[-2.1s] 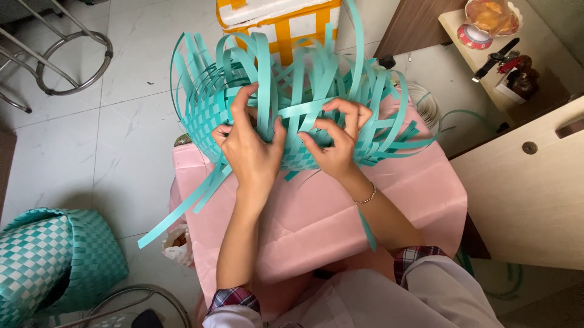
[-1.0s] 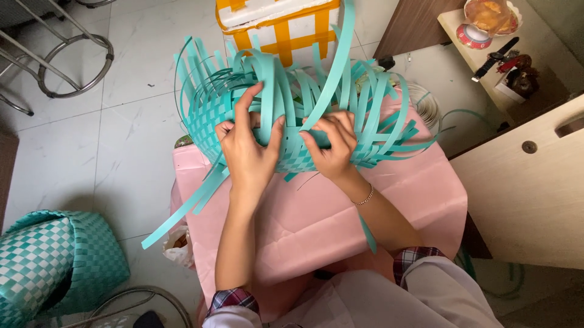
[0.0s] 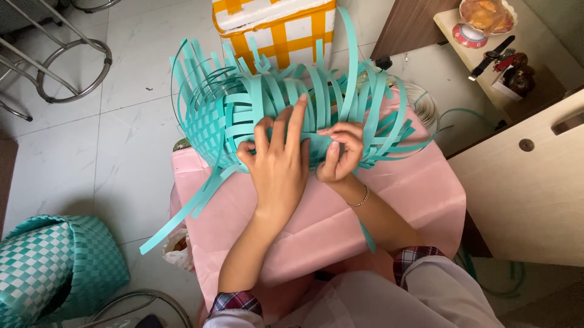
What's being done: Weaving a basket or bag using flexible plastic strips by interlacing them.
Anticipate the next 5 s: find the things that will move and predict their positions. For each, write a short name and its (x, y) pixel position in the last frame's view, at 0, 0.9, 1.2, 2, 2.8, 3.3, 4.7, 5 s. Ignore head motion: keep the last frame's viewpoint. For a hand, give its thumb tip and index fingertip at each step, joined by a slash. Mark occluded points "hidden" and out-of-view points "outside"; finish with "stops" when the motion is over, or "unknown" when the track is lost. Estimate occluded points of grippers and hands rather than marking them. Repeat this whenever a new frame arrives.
left hand: (298, 137)/(303, 97) (306, 143)/(300, 112) (303, 132)/(293, 103) (303, 132)/(294, 121) (294, 128)/(287, 124) (290, 129)/(282, 121) (283, 119)/(276, 96) (302, 123)/(282, 92)
right hand: (338, 144)/(332, 138) (330, 161)/(332, 152) (322, 155)/(320, 148) (315, 120)/(318, 116) (301, 130)/(309, 132) (305, 136)/(305, 137) (333, 110)/(328, 102) (329, 113)/(327, 105)

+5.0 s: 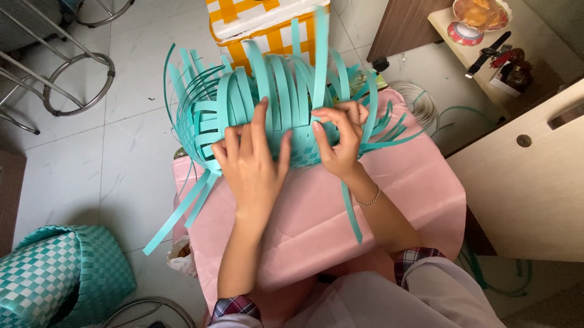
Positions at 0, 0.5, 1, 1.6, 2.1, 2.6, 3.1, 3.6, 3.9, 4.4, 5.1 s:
unfinished teal woven basket: (279, 117) (278, 122) (277, 123) (274, 126) (275, 124) (273, 127) stops
left hand: (288, 129)/(265, 101) (300, 133)/(293, 108) (297, 137)/(294, 142) (279, 126)/(291, 118) (288, 127)/(293, 128) (276, 124)/(278, 124) (279, 128)/(281, 132) (280, 135)/(278, 138) (288, 136)/(285, 138) (295, 142)/(289, 135) (292, 137)/(286, 140)
right hand: (315, 118)/(312, 111) (310, 127)/(314, 118) (308, 129)/(313, 123) (313, 126)/(305, 132) (296, 131)/(303, 129) (295, 146)/(299, 146) (293, 134)/(292, 135) (294, 133)/(300, 140) (301, 133)/(302, 137) (323, 124)/(320, 130) (311, 123)/(311, 127)

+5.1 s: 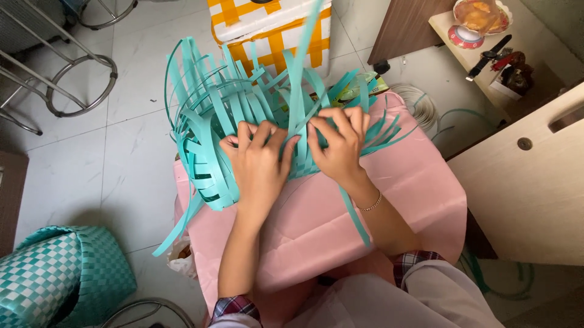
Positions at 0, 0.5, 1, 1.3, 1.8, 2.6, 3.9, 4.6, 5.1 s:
unfinished teal woven basket: (274, 129) (270, 130) (267, 131) (268, 130) (269, 128) (271, 128) (265, 131) (257, 134) (263, 131)
left hand: (293, 137)/(286, 141) (291, 135)/(282, 141) (273, 132)/(264, 142) (282, 133)/(272, 141) (297, 136)/(288, 123) (314, 133)/(319, 109) (299, 134)/(291, 109) (284, 129)/(277, 108) (291, 129)/(296, 118)
right hand: (311, 124)/(312, 128) (302, 130)/(313, 133) (299, 143)/(307, 142) (308, 139)/(307, 138) (320, 124)/(312, 124) (345, 124)/(338, 116) (310, 128)/(310, 118) (304, 136)/(306, 137) (327, 110)/(323, 110)

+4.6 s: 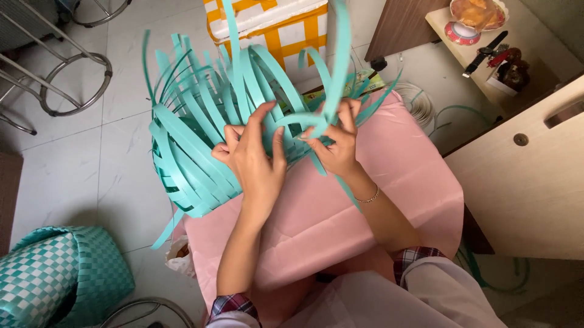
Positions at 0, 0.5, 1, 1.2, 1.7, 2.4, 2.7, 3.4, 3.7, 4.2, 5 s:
unfinished teal woven basket: (254, 132) (259, 130) (254, 130) (256, 128) (251, 129) (258, 129) (267, 125) (262, 127) (267, 133) (269, 168) (281, 173)
left hand: (281, 127)/(273, 106) (287, 127)/(293, 116) (277, 123)/(280, 111) (283, 125)/(289, 115) (264, 120)/(268, 112) (278, 132)/(289, 129) (261, 140)/(269, 128) (226, 176)/(210, 143) (236, 193)/(216, 193) (246, 251)/(225, 267) (228, 267)/(199, 261)
right hand: (300, 134)/(302, 135) (324, 108)/(320, 107) (309, 117)/(314, 116) (312, 115)/(311, 115) (305, 123)/(312, 124) (323, 104)/(319, 105) (327, 101)/(325, 106) (355, 121)/(354, 126) (358, 157)/(358, 157) (351, 183)/(355, 194) (362, 205)/(361, 204)

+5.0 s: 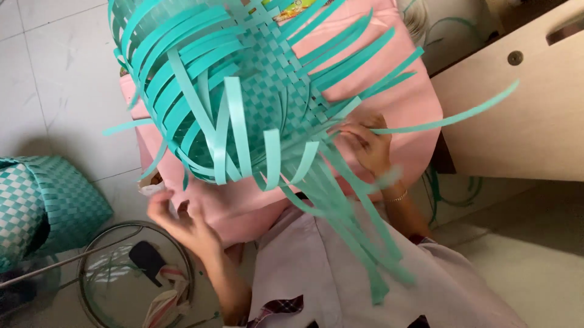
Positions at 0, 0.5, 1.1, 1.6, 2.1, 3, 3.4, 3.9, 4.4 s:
unfinished teal woven basket: (251, 91) (250, 94) (238, 96) (238, 85) (230, 77) (225, 68) (224, 61) (235, 66) (241, 65)
left hand: (196, 199)/(161, 194) (213, 176)/(184, 161) (286, 212)/(292, 216) (310, 149)/(309, 149) (262, 94)/(222, 67) (236, 70)/(193, 54) (230, 60)/(183, 50) (172, 170)/(184, 163) (240, 144)/(233, 138)
right hand: (344, 130)/(342, 129) (339, 124)/(342, 119) (332, 146)/(324, 148) (339, 116)/(356, 129) (318, 86)/(313, 92) (299, 63)/(300, 70) (307, 63)/(311, 66) (349, 45)/(348, 44) (365, 36)/(365, 36)

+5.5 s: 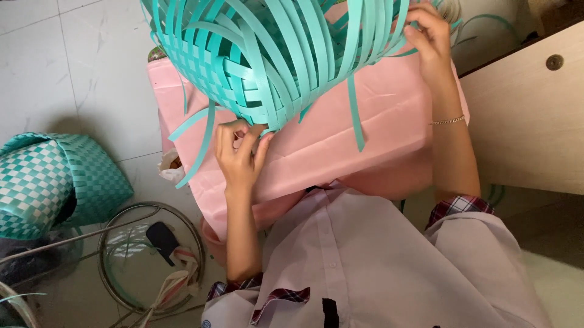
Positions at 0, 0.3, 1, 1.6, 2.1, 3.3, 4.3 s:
left hand: (267, 130)/(264, 129) (273, 133)/(266, 132) (267, 118)/(268, 94) (224, 151)/(223, 141) (279, 148)/(292, 148) (257, 117)/(236, 113) (282, 115)/(277, 106)
right hand: (405, 26)/(395, 29) (395, 38)/(395, 36) (370, 87)/(382, 62) (292, 113)/(288, 84) (287, 100)/(280, 75) (293, 121)/(310, 115) (294, 122)/(289, 114)

